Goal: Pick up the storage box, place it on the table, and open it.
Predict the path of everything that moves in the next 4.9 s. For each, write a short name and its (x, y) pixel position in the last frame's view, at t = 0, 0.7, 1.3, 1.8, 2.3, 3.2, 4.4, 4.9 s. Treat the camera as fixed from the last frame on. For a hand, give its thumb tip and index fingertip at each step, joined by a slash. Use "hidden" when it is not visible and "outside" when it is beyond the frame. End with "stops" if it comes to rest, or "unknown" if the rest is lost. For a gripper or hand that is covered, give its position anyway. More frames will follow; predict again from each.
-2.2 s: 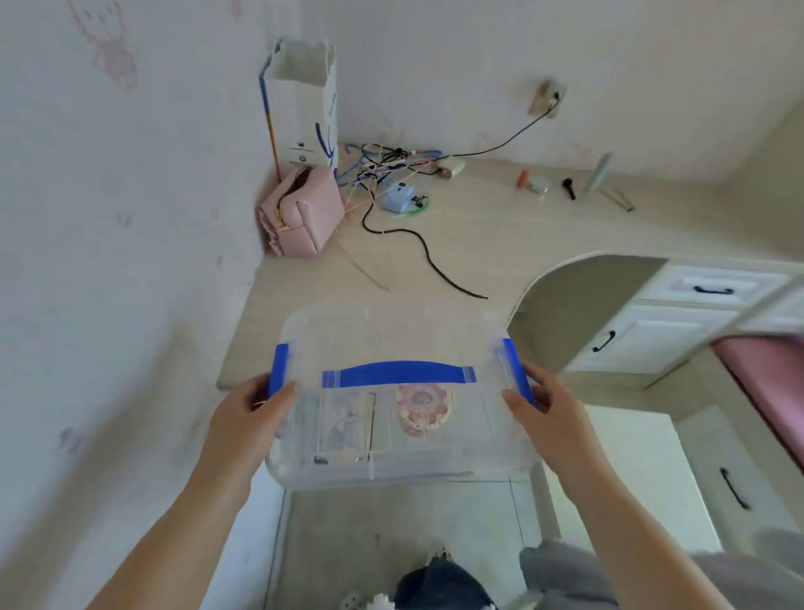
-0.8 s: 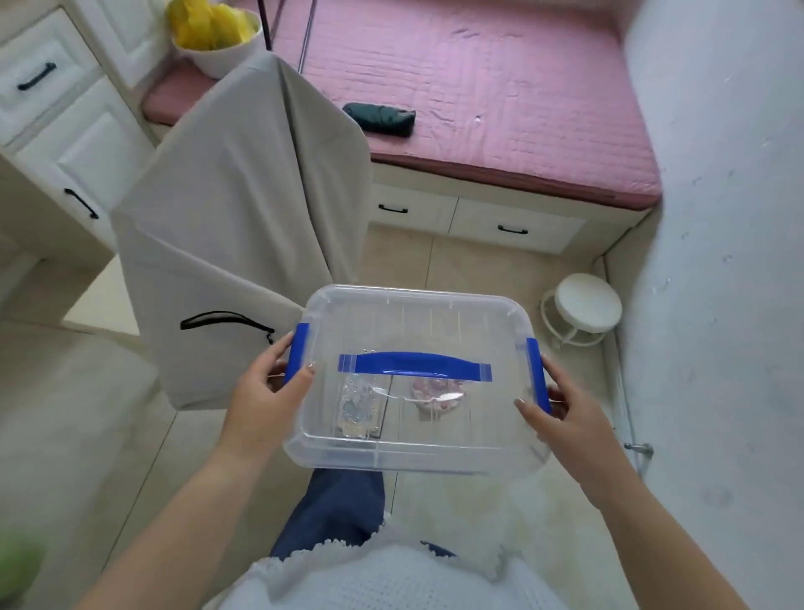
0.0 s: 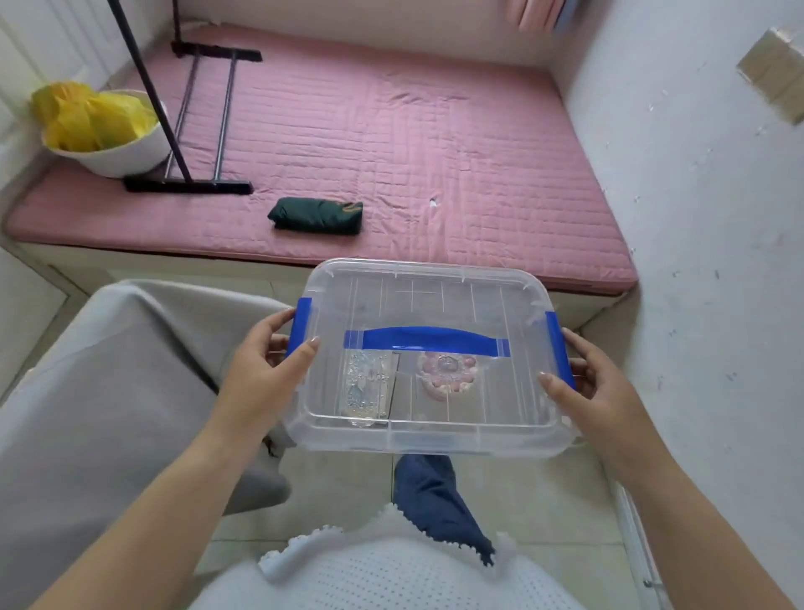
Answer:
clear storage box with blue latches: (425, 375) (296, 154) (44, 117) outside outside outside outside outside
clear lid with blue handle: (427, 347) (286, 130) (17, 97) outside outside outside stops
left hand: (315, 336)/(302, 304) (209, 149)/(189, 138) outside outside outside outside outside outside
right hand: (535, 373)/(556, 325) (355, 113)/(347, 85) (97, 71)/(73, 47) outside outside outside outside outside

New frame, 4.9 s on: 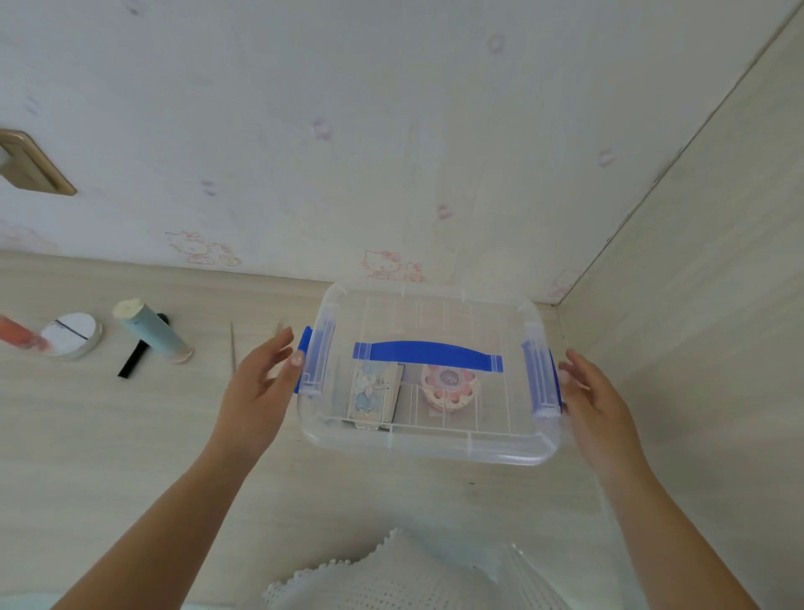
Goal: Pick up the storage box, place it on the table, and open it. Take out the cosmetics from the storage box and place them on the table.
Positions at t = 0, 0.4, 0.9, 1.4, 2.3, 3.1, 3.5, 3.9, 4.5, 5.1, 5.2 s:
clear lid with blue handle: (428, 361) (428, 361) (442, 301) (445, 253) (435, 293) (434, 280) stops
ornate blue and silver rectangular makeup case: (371, 392) (371, 392) (371, 392) (371, 392) (371, 392) (367, 406) (369, 402) (364, 373) (256, 326) (116, 407) (96, 417)
round pink and white cake-shaped compact: (448, 384) (448, 384) (448, 384) (448, 384) (448, 384) (435, 401) (429, 401) (431, 376) (357, 347) (191, 430) (169, 437)
left hand: (298, 351)/(291, 325) (359, 460)/(329, 359) (352, 323)/(322, 267) (347, 208)/(337, 220) (373, 252)/(344, 252) (408, 390)/(370, 332) (386, 405)/(380, 346) (399, 380)/(378, 320) (269, 380)/(193, 312) (39, 453)/outside (14, 461)/outside
right hand: (560, 374)/(564, 346) (502, 475)/(535, 385) (546, 348)/(564, 295) (521, 279)/(561, 243) (498, 277)/(534, 261) (446, 394)/(426, 343) (447, 412)/(426, 357) (431, 395)/(424, 329) (341, 409)/(328, 312) (93, 480)/(90, 394) (71, 486)/(74, 402)

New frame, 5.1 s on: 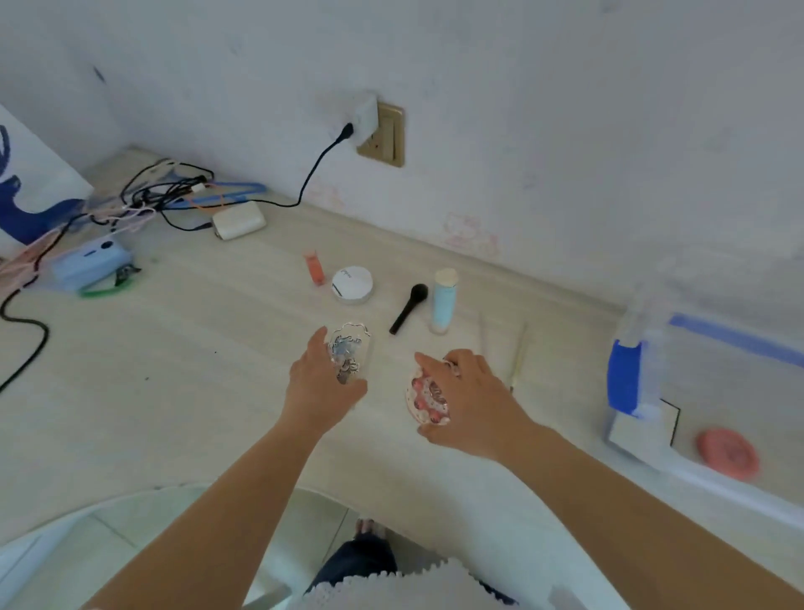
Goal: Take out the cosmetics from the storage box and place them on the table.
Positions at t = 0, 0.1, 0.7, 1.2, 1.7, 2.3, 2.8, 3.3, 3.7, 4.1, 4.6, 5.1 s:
ornate blue and silver rectangular makeup case: (348, 352) (323, 351) (283, 351) stops
round pink and white cake-shaped compact: (431, 397) (401, 393) (323, 377) stops
cream palette with black edges: (646, 430) (646, 430) (646, 430) (646, 430) (646, 430) (646, 430) (644, 418) (664, 413) (753, 362) (551, 342) (395, 406) (399, 392)
small round pink blush compact: (727, 453) (727, 453) (727, 453) (727, 453) (727, 453) (727, 453) (722, 452) (741, 435) outside (691, 364) (470, 426) (447, 422)
left hand: (362, 382)/(323, 331) (334, 381)/(299, 328) (289, 373)/(262, 322) (292, 346)/(279, 315) (504, 303)/(515, 295) (755, 432)/(717, 384) (669, 450)/(624, 369) (683, 445)/(649, 381) (773, 406)/(740, 326) (578, 381)/(532, 303) (415, 429)/(372, 382) (414, 414)/(379, 365)
right hand: (417, 423)/(416, 345) (385, 419)/(389, 346) (306, 403)/(321, 338) (310, 356)/(334, 297) (567, 336)/(575, 307) (763, 448)/(750, 403) (730, 468)/(728, 431) (741, 444)/(743, 418) outside (667, 390)/(655, 316) (462, 442)/(459, 391) (434, 439)/(443, 389)

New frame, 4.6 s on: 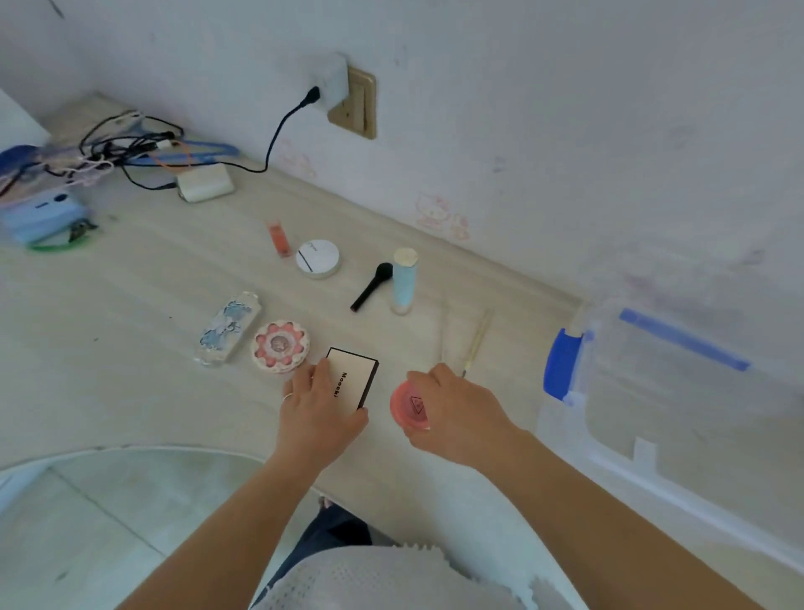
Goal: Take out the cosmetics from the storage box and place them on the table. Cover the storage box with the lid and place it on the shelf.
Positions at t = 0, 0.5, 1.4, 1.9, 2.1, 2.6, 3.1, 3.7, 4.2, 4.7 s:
clear lid with blue handle: (697, 314) (697, 314) (697, 314) (697, 314) (697, 314) (669, 334) (762, 302) (746, 407) (715, 427) (705, 420)
small round pink blush compact: (412, 405) (396, 402) (406, 402) stops
left hand: (362, 405)/(324, 357) (365, 391)/(336, 341) (475, 334)/(473, 303) (645, 306)/(630, 283) (645, 291)/(618, 266) (644, 299)/(611, 278) (672, 276)/(680, 219) (580, 379)/(642, 362) (575, 402)/(591, 380) (597, 395)/(548, 361)
right hand: (404, 420)/(408, 371) (381, 416)/(397, 368) (499, 335)/(525, 294) (785, 377)/outside outside outside outside outside outside outside

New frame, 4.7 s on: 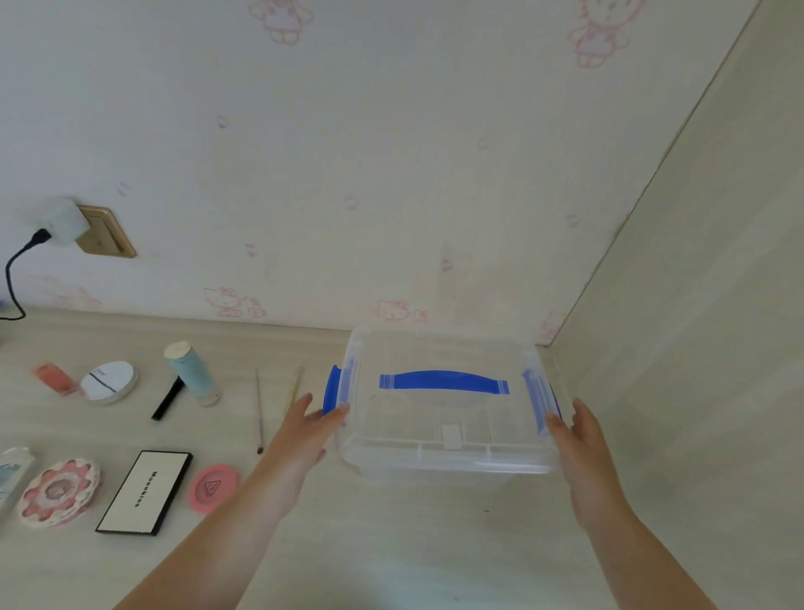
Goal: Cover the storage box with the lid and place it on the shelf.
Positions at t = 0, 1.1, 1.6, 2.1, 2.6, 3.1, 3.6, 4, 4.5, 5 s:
clear storage box with blue latches: (442, 428) (446, 422) (446, 421) (445, 419) (441, 390) (401, 322) hidden hidden hidden hidden
clear lid with blue handle: (445, 390) (445, 386) (445, 386) (444, 388) (444, 347) (423, 215) hidden hidden hidden hidden
left hand: (347, 405)/(322, 393) (351, 389)/(363, 393) (359, 390)/(351, 359) (397, 461)/(381, 412) (390, 400)/(387, 370) (336, 266)/(310, 233) outside unknown
right hand: (544, 413)/(567, 397) (544, 408)/(545, 387) (534, 412)/(556, 384) (496, 483)/(514, 427) (478, 419)/(516, 373) (514, 291)/(527, 264) unknown

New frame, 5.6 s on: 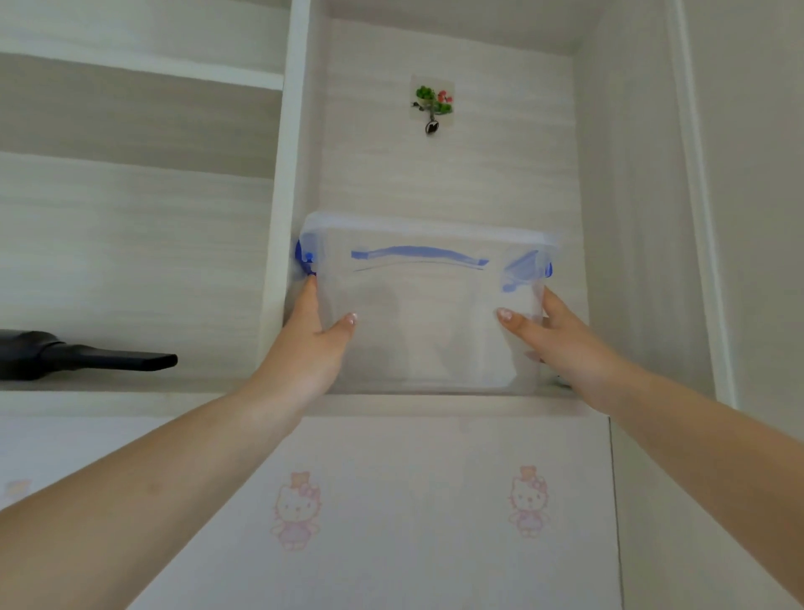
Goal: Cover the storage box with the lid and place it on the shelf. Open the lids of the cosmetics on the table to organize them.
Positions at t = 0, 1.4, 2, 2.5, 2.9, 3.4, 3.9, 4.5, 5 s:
left hand: (354, 311)/(342, 262) outside outside outside outside unknown
right hand: (496, 306)/(514, 271) outside outside outside outside unknown

